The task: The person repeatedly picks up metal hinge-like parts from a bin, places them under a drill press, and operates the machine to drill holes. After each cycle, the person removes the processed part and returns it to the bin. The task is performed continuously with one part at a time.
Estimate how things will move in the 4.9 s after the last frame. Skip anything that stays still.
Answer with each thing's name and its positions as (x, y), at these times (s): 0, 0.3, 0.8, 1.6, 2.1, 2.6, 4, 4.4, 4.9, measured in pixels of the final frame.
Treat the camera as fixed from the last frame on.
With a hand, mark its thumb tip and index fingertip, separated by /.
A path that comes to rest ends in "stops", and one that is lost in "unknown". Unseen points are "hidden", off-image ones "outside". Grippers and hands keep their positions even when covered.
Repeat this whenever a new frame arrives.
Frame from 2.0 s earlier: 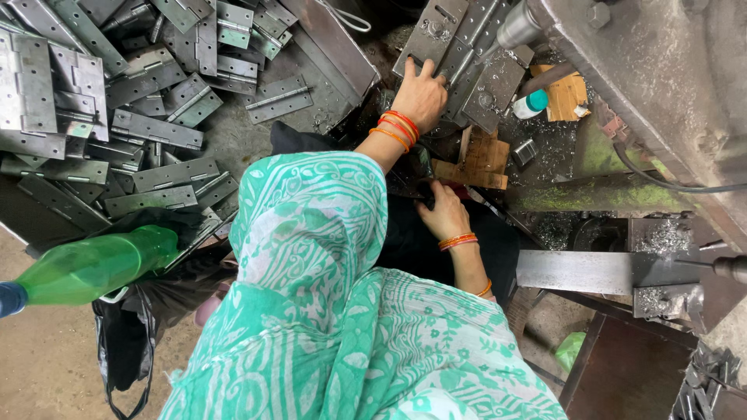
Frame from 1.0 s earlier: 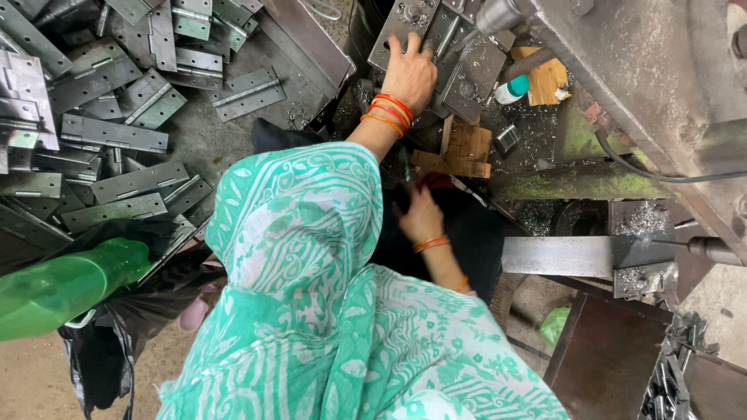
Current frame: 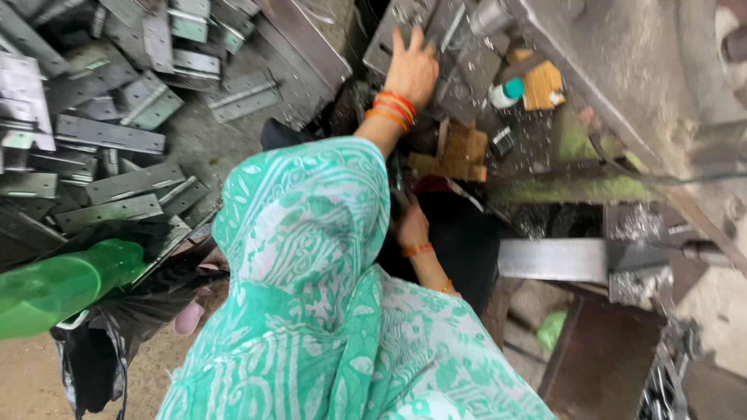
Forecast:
small hammer with dark grip: (397, 177) (401, 171) (406, 167) (401, 164) (400, 161) (404, 160) (415, 177) stops
steel butt hinge: (449, 33) (452, 27) (453, 31) (443, 18) (431, 65) (435, 62) (454, 86) (474, 89) (433, 72)
left hand: (431, 68)/(429, 61) (428, 70)/(424, 62) (433, 55)/(428, 51) (431, 61)/(428, 53) (415, 104)/(415, 96) (423, 102)/(418, 92) (443, 72)/(439, 60) (405, 71)/(418, 42) (408, 110)/(409, 90)
right hand: (382, 209)/(392, 183) (388, 204)/(395, 181) (402, 197)/(414, 175) (402, 197)/(412, 177) (403, 196)/(411, 175) (403, 195)/(415, 177) (469, 136)/(483, 120) (487, 119)/(496, 122) (432, 127)/(438, 102)

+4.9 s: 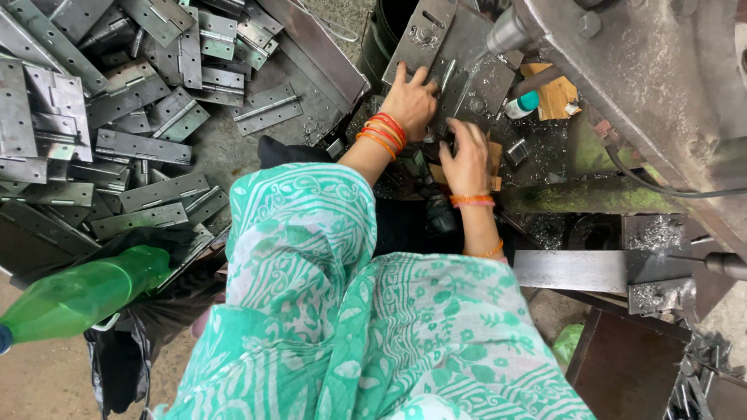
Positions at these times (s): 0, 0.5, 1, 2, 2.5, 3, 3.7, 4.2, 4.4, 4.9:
small hammer with dark grip: (427, 187) (412, 193) (418, 175) (414, 190) (417, 181) (417, 179) (411, 184) (394, 162) stops
steel butt hinge: (444, 91) (449, 91) (451, 70) (462, 53) (456, 54) (463, 39) (441, 67) (233, 180) (236, 213) hidden
left hand: (419, 127)/(421, 108) (424, 120)/(428, 103) (430, 100)/(429, 94) (447, 82)/(444, 76) (442, 82)/(435, 77) (444, 74)/(441, 62) (434, 77)/(436, 51) (242, 189)/(234, 168) (248, 218)/(242, 202) (205, 188)/(203, 182)
right hand: (442, 143)/(449, 119) (399, 224)/(409, 202) (421, 209)/(429, 186) (397, 220)/(405, 199) (416, 210)/(424, 190) (413, 207)/(418, 185) (400, 215)/(408, 191) (402, 191)/(408, 168) (405, 189)/(413, 164) (412, 192)/(418, 167)

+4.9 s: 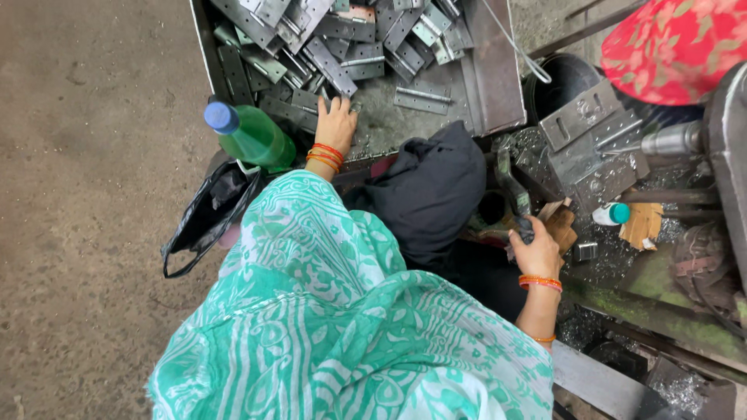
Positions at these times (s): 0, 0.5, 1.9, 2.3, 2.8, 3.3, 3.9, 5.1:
small hammer with dark grip: (517, 198) (518, 202) (532, 215) (537, 220) (539, 223) (537, 224) (527, 227) (526, 226)
steel butt hinge: (317, 107) (317, 107) (432, 104) (579, 147) (577, 167) (593, 170) stops
left hand: (349, 121)/(350, 116) (352, 124)/(361, 117) (427, 112)/(439, 82) (584, 159)/(603, 136) (546, 191)/(562, 184) (562, 193)/(572, 192) (557, 191)/(577, 194) (569, 200)/(579, 198)
right hand: (511, 232)/(527, 216) (512, 234)/(528, 218) (511, 241)/(527, 231) (511, 246)/(530, 234) (509, 248)/(529, 234) (509, 249)/(529, 235) (506, 247)/(524, 237) (504, 248)/(523, 239)

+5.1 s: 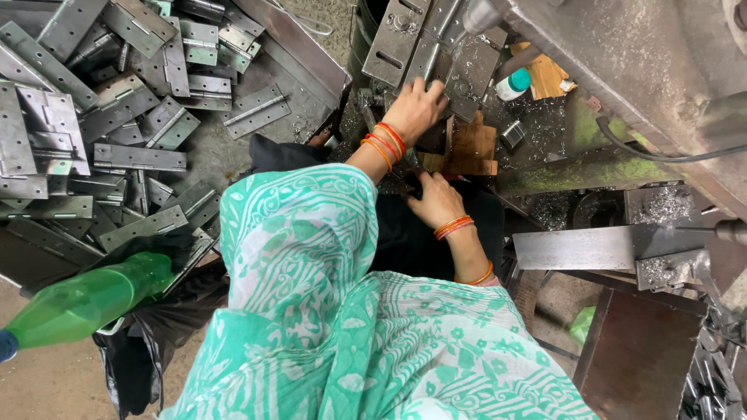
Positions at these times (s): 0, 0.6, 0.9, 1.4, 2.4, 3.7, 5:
small hammer with dark grip: (411, 163) (414, 166) (411, 155) (412, 156) (409, 160) (406, 173) (398, 188)
steel butt hinge: (428, 64) (438, 105) (436, 87) (440, 87) (430, 71) (436, 39) (441, 23)
left hand: (429, 109)/(438, 99) (430, 119)/(438, 92) (415, 78)/(421, 59) (420, 77)/(428, 51) (411, 106)/(411, 93) (418, 72)/(414, 65) (424, 54)/(421, 39)
right hand: (406, 198)/(419, 175) (404, 201)/(414, 174) (405, 198)/(414, 169) (405, 198)/(415, 170) (410, 199)/(417, 175) (398, 206)/(404, 182) (382, 221)/(393, 199)

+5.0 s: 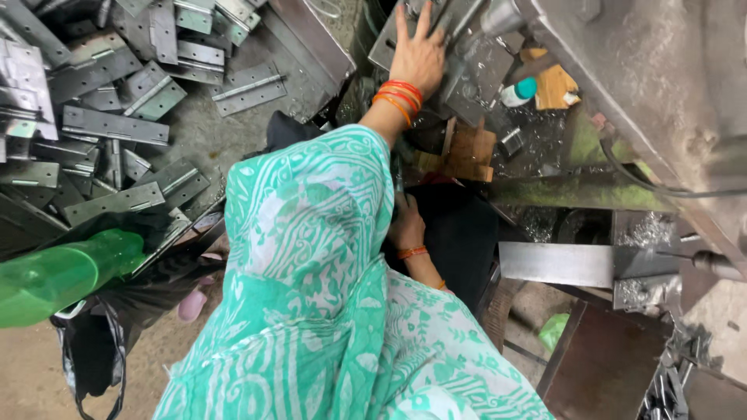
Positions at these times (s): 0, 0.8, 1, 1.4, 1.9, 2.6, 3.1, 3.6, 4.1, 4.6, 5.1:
small hammer with dark grip: (398, 187) (414, 167) (412, 163) (419, 178) (419, 178) (419, 178) (400, 177) (404, 166) (405, 174) (404, 184) (407, 171)
steel butt hinge: (460, 28) (437, 76) (436, 73) (466, 103) (487, 97) (437, 81) (435, 68) (439, 61) (450, 57) (454, 51) (455, 51)
left hand: (440, 57)/(438, 42) (416, 117)/(415, 106) (417, 110)/(418, 95) (438, 107)/(448, 88) (453, 76)/(462, 57) (419, 119)/(417, 95) (418, 94)/(417, 86) (426, 83)/(419, 81) (422, 83)/(425, 68) (434, 74)/(431, 68) (435, 76)/(423, 70)
right hand: (377, 219)/(391, 197) (404, 194)/(413, 172) (405, 192)/(414, 170) (429, 172)/(445, 148) (503, 130)/(516, 128) (432, 144)/(439, 128) (386, 213)/(394, 190) (400, 197)/(413, 179) (389, 216)/(401, 187) (389, 217)/(399, 194) (400, 207)/(410, 184)

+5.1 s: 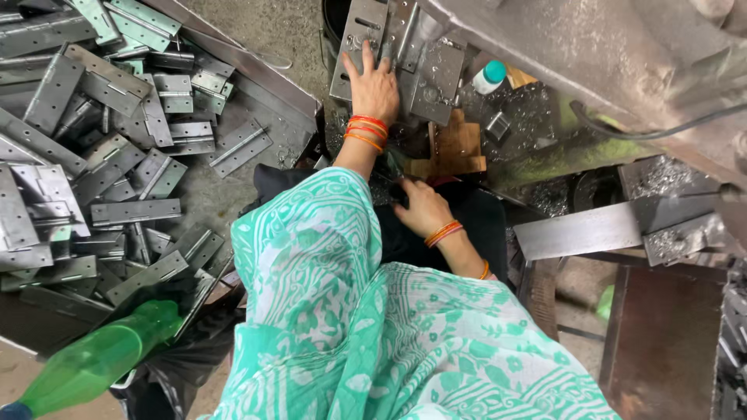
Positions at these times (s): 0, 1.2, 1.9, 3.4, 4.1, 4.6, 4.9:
small hammer with dark grip: (394, 170) (379, 156) (375, 152) (389, 141) (392, 140) (392, 148) (391, 159)
steel butt hinge: (405, 44) (222, 140) hidden hidden hidden hidden hidden
steel butt hinge: (240, 148) hidden hidden (348, 40) (391, 64) (396, 40) (392, 38)
left hand: (393, 74)/(383, 72) (236, 163)/(223, 139) (237, 184)/(207, 152) (345, 66)/(326, 29) (387, 121)/(372, 93) (379, 88)/(377, 78) (379, 82)/(374, 75)
right hand: (396, 206)/(401, 181) (383, 189)/(386, 171) (383, 193)/(382, 178) (388, 184)/(393, 158) (390, 184)/(397, 157) (390, 195)/(395, 167) (388, 203)/(389, 179)

